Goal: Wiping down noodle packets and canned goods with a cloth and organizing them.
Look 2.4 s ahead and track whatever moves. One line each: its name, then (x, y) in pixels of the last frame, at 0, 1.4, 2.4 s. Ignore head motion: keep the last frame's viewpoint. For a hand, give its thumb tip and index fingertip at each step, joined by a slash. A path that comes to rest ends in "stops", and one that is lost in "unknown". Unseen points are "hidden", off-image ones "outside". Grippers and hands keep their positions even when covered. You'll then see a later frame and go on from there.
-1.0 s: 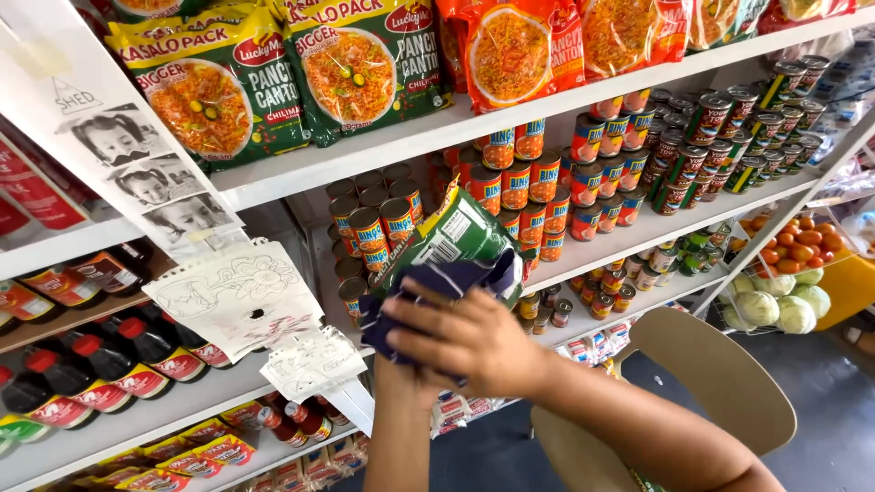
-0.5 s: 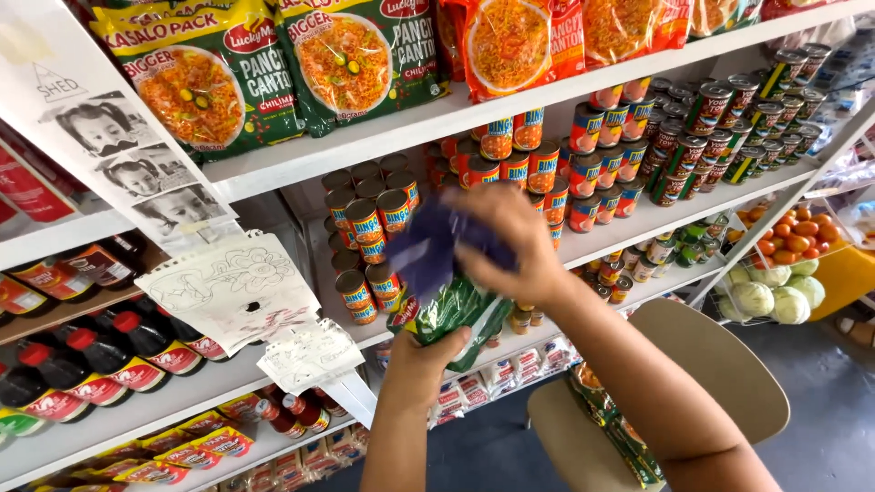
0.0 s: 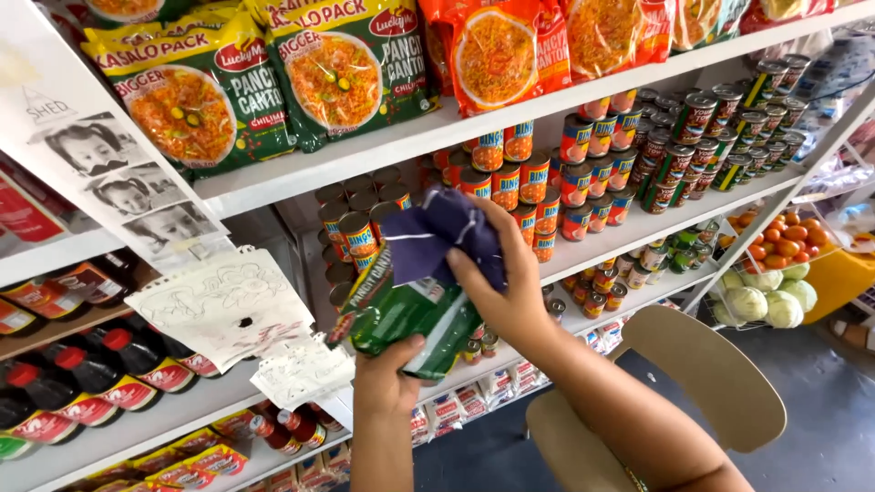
green noodle packet: (410, 312) (392, 264) (408, 289)
dark blue cloth: (440, 239) (425, 390) (446, 244)
left hand: (413, 345)/(392, 311) (309, 304)/(358, 275) (340, 286)/(398, 263)
right hand: (457, 260)/(473, 201) (444, 423)/(413, 404) (449, 287)/(430, 233)

